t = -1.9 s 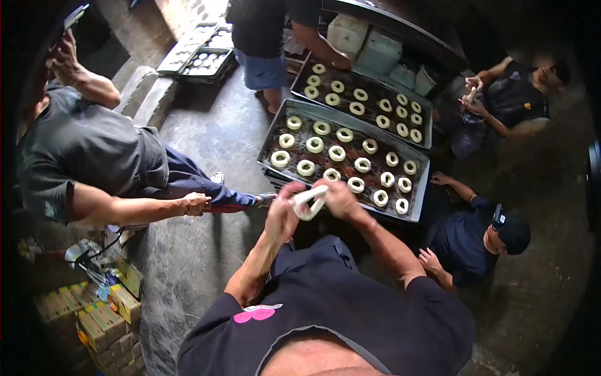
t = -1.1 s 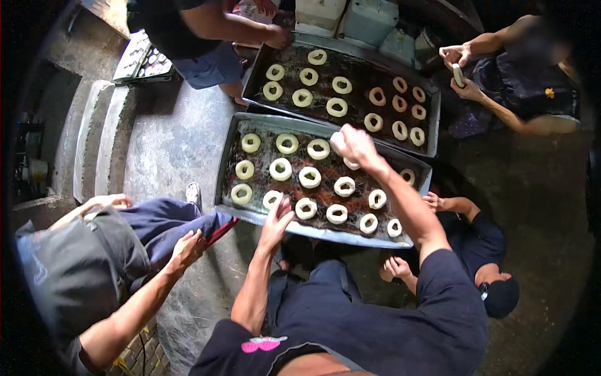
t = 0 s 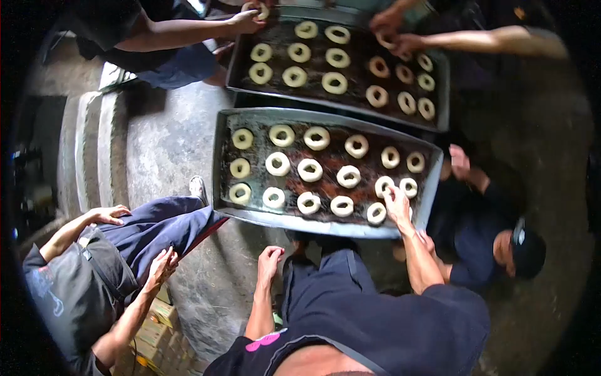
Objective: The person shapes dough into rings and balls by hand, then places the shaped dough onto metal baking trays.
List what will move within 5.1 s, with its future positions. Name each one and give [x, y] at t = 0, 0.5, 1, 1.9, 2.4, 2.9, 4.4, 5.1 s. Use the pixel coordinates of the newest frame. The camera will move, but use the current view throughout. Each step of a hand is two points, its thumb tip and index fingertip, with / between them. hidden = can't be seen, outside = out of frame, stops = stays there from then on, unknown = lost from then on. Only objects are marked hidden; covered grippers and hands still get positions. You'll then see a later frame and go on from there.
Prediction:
metal baking tray of dough rings: [324, 172] [323, 171] [316, 177] [331, 187] [331, 187] [331, 187] hidden hidden
pale dough piece: hidden hidden hidden hidden [401, 198] [431, 222] [454, 238] [429, 215]
left hand: [276, 247]/[282, 251] [259, 278]/[262, 279] [293, 278]/[295, 278] [318, 287]/[315, 284] [326, 287]/[324, 294] [429, 244]/[425, 240] [455, 236]/[453, 236] [391, 261]/[386, 259]
right hand: [388, 194]/[391, 188] [424, 209]/[427, 214] [404, 228]/[407, 229] [419, 215]/[417, 212] [410, 198]/[410, 194] [436, 219]/[434, 218] [462, 239]/[460, 240] [438, 212]/[435, 214]

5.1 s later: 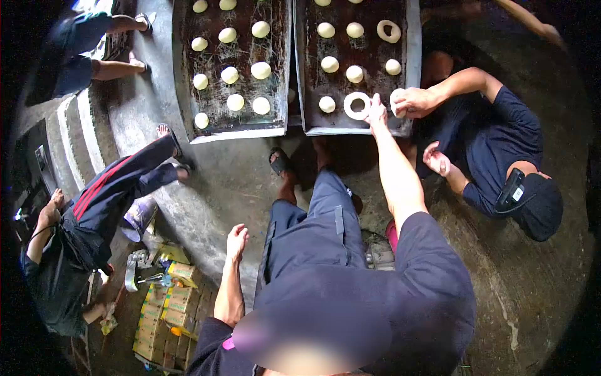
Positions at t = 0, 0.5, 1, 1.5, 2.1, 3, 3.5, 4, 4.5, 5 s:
pale dough piece: [327, 104] [320, 107] [254, 218] [197, 275] [325, 143] [324, 108] stops
pale dough piece: [330, 64] [330, 64] [330, 64] [330, 64] [330, 64] [314, 75] [261, 213] [227, 243] [325, 87] [326, 74]
left hand: [246, 229]/[244, 224] [264, 183]/[263, 172] [255, 223]/[247, 193] [174, 273]/[174, 265] [263, 196]/[261, 178] [258, 171]/[255, 160] [255, 237]/[248, 207] [192, 246]/[197, 246] [235, 192]/[234, 182] [253, 199]/[252, 193]
right hand: [370, 97]/[368, 100] [318, 104]/[326, 105] [249, 218]/[253, 191] [214, 277]/[215, 270] [321, 143]/[327, 146] [313, 76]/[323, 73] [252, 223]/[255, 190] [240, 261]/[246, 256] [329, 72]/[324, 85] [337, 38]/[343, 37]

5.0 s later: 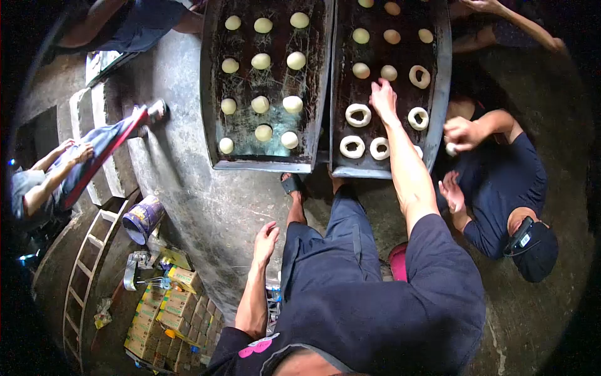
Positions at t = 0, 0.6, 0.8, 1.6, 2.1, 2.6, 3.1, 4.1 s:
pale dough piece: [361, 70] [306, 212] [303, 231] [257, 288] [336, 245] [355, 80] stops
left hand: [277, 229]/[275, 222] [294, 232]/[294, 209] [294, 267]/[292, 241] [228, 326]/[232, 320] [299, 259]/[315, 252] [279, 227]/[276, 220] [311, 191]/[308, 178] [350, 110]/[338, 102]
right hand: [374, 82]/[378, 81] [300, 234]/[306, 215] [292, 264]/[298, 245] [260, 329]/[261, 315] [360, 258]/[356, 257] [373, 64]/[361, 76] [355, 125]/[358, 120] [371, 111]/[368, 114]

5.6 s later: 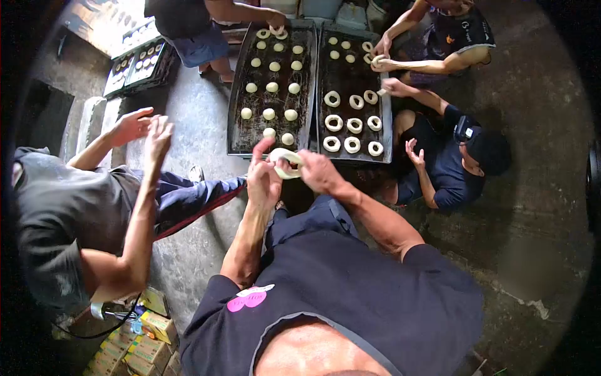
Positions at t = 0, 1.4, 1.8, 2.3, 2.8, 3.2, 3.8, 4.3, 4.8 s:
pale dough piece: [286, 163] [334, 77] stops
pale dough piece: [287, 139] [287, 139] [287, 139] [286, 157] [275, 174] [299, 195] [282, 143] [289, 142] [289, 142]
pale dough piece: [291, 115] [291, 115] [291, 115] [291, 115] [291, 115] [291, 115] [291, 115] [289, 118] [277, 168]
left hand: [274, 167]/[271, 141] [290, 198]/[286, 198] [297, 174]/[298, 183] [282, 152]/[278, 147] [263, 184]/[257, 164] [292, 207]/[294, 203] [264, 228]/[262, 226] [276, 216]/[273, 215] [272, 167]/[264, 156]
right hand: [304, 165]/[300, 158] [342, 72]/[342, 76] [292, 122]/[295, 124] [284, 142]/[283, 143] [285, 183]/[283, 176] [297, 182]/[300, 184] [281, 130]/[284, 135] [286, 115]/[291, 112] [276, 168]/[274, 158]

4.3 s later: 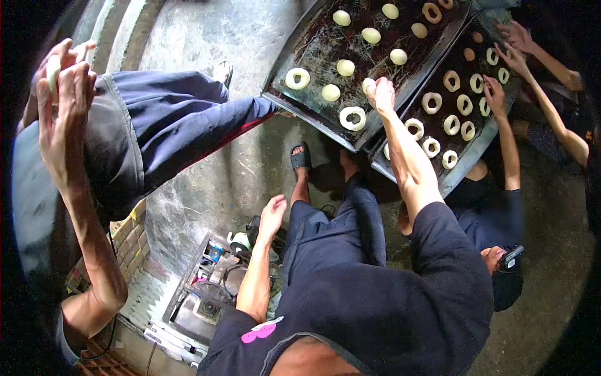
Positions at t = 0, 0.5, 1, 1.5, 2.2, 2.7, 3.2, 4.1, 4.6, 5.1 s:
pale dough piece: [370, 86] [319, 188] [333, 238] [354, 176] [374, 93] stops
pale dough piece: [398, 56] [398, 56] [398, 56] [398, 56] [397, 57] [329, 168] [305, 243] [398, 58] [402, 61] [402, 61]
pale dough piece: [331, 92] [331, 92] [331, 92] [331, 92] [331, 92] [331, 92] [331, 92] [331, 92] [333, 97] [330, 180]
left hand: [285, 203]/[282, 195] [315, 195]/[312, 163] [321, 275]/[326, 270] [331, 190]/[341, 175] [279, 223]/[278, 218] [323, 166]/[323, 149] [279, 268]/[285, 228] [292, 164]/[291, 160] [335, 96]/[329, 90] [321, 194]/[322, 166]
right hand: [370, 84]/[378, 84] [319, 209]/[325, 186] [337, 257]/[341, 239] [364, 186]/[367, 186] [406, 61]/[408, 64] [330, 173]/[332, 155] [323, 235]/[322, 225] [411, 45]/[403, 53] [394, 115]/[394, 109] [330, 198]/[338, 172]

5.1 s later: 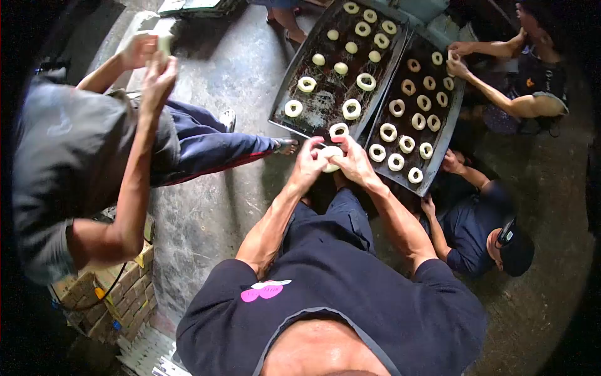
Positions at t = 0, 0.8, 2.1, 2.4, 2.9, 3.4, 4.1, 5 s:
pale dough piece: [331, 158] [334, 174] [317, 122] stops
pale dough piece: [341, 68] [341, 68] [323, 94] [333, 146] [328, 168] [339, 147] [343, 67] [343, 70]
pale dough piece: [375, 56] [375, 56] [375, 56] [375, 56] [375, 56] [375, 56] [375, 56] [335, 167]
left hand: [326, 158]/[323, 140] [322, 162]/[326, 160] [306, 147]/[301, 143] [331, 141]/[327, 129] [318, 170]/[320, 138] [336, 132]/[343, 139] [280, 206]/[280, 206] [337, 164]/[335, 150]
right hand: [333, 155]/[334, 140] [349, 188]/[347, 191] [325, 90]/[329, 87] [335, 147]/[336, 139] [338, 172]/[342, 155] [349, 145]/[350, 148] [356, 59]/[356, 68] [338, 167]/[343, 156]

